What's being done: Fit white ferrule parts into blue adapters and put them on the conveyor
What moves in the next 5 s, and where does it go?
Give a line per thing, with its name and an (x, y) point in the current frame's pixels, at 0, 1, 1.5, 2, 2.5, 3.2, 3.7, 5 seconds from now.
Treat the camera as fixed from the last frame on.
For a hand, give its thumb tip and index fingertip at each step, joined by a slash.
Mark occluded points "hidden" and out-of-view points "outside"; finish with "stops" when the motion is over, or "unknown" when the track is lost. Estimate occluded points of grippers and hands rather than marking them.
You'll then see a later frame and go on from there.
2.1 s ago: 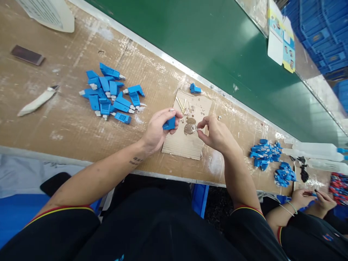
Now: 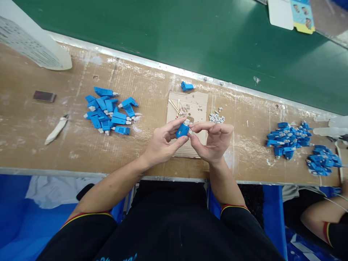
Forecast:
blue plastic adapter: (183, 130) (183, 134) (184, 135) (189, 134) (265, 135) (269, 134) stops
blue plastic adapter: (128, 102) (128, 102) (128, 102) (128, 102) (131, 104) (149, 111) (165, 128) (161, 126)
small white ferrule: hidden hidden hidden hidden hidden (221, 126) (209, 124) (200, 126)
left hand: (190, 138)/(189, 120) (193, 151)/(191, 123) (194, 153)/(189, 124) (191, 150)/(188, 121) (141, 109)/(135, 103) (158, 114)/(142, 109) (171, 119)/(170, 118) (163, 125)/(161, 118)
right hand: (188, 135)/(207, 135) (188, 135)/(200, 138) (191, 140)/(203, 129) (193, 135)/(193, 126) (262, 132)/(266, 129) (223, 127)/(219, 127) (211, 127)/(205, 128) (199, 130)/(215, 123)

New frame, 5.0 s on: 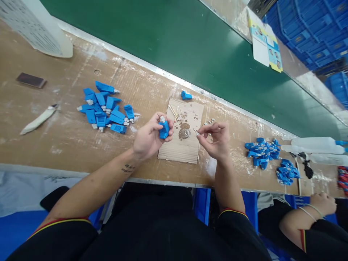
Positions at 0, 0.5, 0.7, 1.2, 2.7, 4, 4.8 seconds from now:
blue plastic adapter: (164, 128) (168, 147) (168, 150) (162, 127) (183, 133) (179, 134) (175, 136)
small white ferrule: (197, 133) (193, 146) (190, 146) (195, 132) (197, 140) (198, 140) (179, 142)
left hand: (165, 127)/(163, 121) (189, 147)/(187, 146) (189, 148)/(188, 148) (166, 131)/(164, 119) (186, 150)/(180, 128) (184, 138)/(179, 125) (175, 136)/(170, 141)
right hand: (197, 136)/(211, 131) (192, 146)/(204, 135) (189, 147)/(199, 138) (194, 135)/(202, 130) (198, 140)/(212, 135) (197, 145)/(214, 143) (176, 145)/(193, 143)

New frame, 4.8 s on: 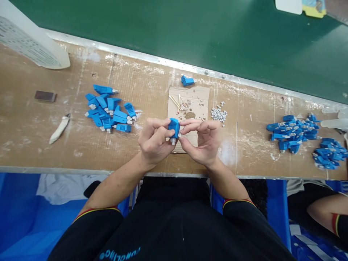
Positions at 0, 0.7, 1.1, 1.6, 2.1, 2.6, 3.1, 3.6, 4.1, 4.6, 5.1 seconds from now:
blue plastic adapter: (174, 129) (175, 130) (173, 130) (173, 129) (181, 131) (186, 140) (254, 135) hidden hidden hidden hidden
blue plastic adapter: (130, 110) (130, 110) (130, 110) (130, 110) (130, 110) (130, 110) (130, 110) (133, 103) (153, 107) (173, 130) (172, 131)
small white ferrule: hidden hidden hidden hidden hidden hidden hidden hidden (224, 123) (196, 131) (186, 133)
left hand: (176, 128)/(172, 135) (172, 128)/(172, 138) (172, 130)/(172, 142) (173, 131)/(172, 143) (191, 139)/(183, 127) (192, 152)/(177, 133) (146, 108)/(135, 95) (143, 104)/(139, 97) (158, 108)/(148, 91) (190, 134)/(183, 130) (192, 132)/(183, 135)
right hand: (178, 138)/(195, 134) (178, 138)/(188, 143) (178, 138)/(186, 147) (176, 138)/(185, 146) (180, 148)/(183, 129) (178, 147)/(179, 133) (246, 136)/(247, 130) (257, 126)/(257, 123) (224, 126)/(220, 124) (197, 133)/(203, 129) (186, 135)/(191, 132)

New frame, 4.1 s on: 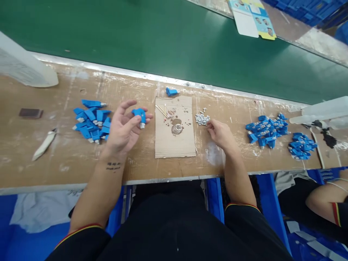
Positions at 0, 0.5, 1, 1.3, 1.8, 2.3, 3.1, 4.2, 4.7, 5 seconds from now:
blue plastic adapter: (140, 116) (158, 135) (157, 136) (154, 128) (151, 121) (155, 127) (161, 136) (164, 138) (165, 136) (171, 143)
small white ferrule: (208, 126) (178, 133) (170, 136) (182, 128) (181, 127) (185, 125) (171, 135) (170, 135) hidden hidden
left hand: (144, 117)/(134, 102) (173, 137)/(169, 135) (174, 135)/(169, 139) (160, 130)/(157, 119) (160, 125)/(150, 120) (166, 130)/(156, 127) (165, 133)/(168, 140) (173, 140)/(166, 143) (167, 143)/(168, 139) (168, 150)/(162, 143)
right hand: (209, 129)/(205, 127) (179, 135)/(183, 131) (171, 139)/(173, 134) (183, 130)/(186, 123) (184, 128)/(180, 123) (183, 127)/(201, 120) (170, 140)/(187, 129) (170, 140)/(176, 137) (167, 149)/(171, 127) (162, 153)/(160, 139)

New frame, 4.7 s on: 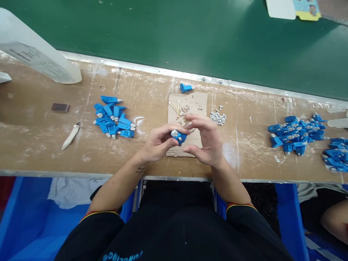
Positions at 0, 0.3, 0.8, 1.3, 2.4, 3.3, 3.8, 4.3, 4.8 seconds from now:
blue plastic adapter: (179, 137) (184, 145) (184, 142) (267, 136) (272, 137) stops
blue plastic adapter: hidden hidden hidden (123, 125) (163, 105) (172, 131) (171, 125) (162, 114) (161, 113)
small white ferrule: hidden hidden hidden hidden (220, 113) (192, 133) (200, 131) (194, 127) (194, 127)
left hand: (180, 144)/(181, 139) (181, 152)/(175, 143) (181, 149)/(172, 137) (129, 137)/(130, 131) (160, 100)/(165, 99) (197, 133)/(178, 136) (191, 131)/(175, 127) (167, 116)/(163, 112) (165, 110)/(160, 112)
right hand: (179, 150)/(186, 127) (175, 154)/(173, 140) (174, 150)/(173, 138) (254, 135)/(256, 132) (221, 116)/(218, 119) (189, 136)/(192, 130) (199, 131)/(208, 126) (198, 125)/(195, 121) (199, 125)/(194, 121)

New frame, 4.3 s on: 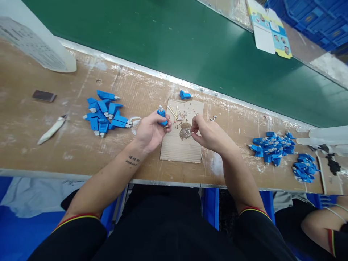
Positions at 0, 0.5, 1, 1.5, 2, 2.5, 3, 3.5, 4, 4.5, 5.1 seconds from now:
blue plastic adapter: (162, 117) (161, 115) (180, 121) (183, 131) (180, 134) (185, 131) (186, 130) (185, 130) (183, 132) (189, 134) (200, 139)
small white ferrule: (190, 133) (190, 133) (208, 132) (207, 134) (188, 134) (195, 133) (191, 135) (187, 136) hidden hidden hidden
left hand: (167, 120)/(163, 116) (165, 113)/(160, 115) (184, 124)/(174, 117) (192, 137)/(181, 129) (182, 133)/(181, 133) (190, 138)/(184, 118) (189, 128)/(186, 124) (192, 132)/(185, 126) (194, 135)/(183, 129) (192, 131)/(180, 131) (192, 142)/(190, 139)
right hand: (194, 132)/(191, 128) (195, 132)/(191, 127) (206, 134)/(223, 129) (204, 134)/(216, 128) (186, 136)/(205, 138) (194, 136)/(212, 136) (189, 138)/(209, 138) (185, 138)/(203, 139) (184, 138)/(196, 144) (185, 146)/(195, 125) (186, 144)/(192, 136)

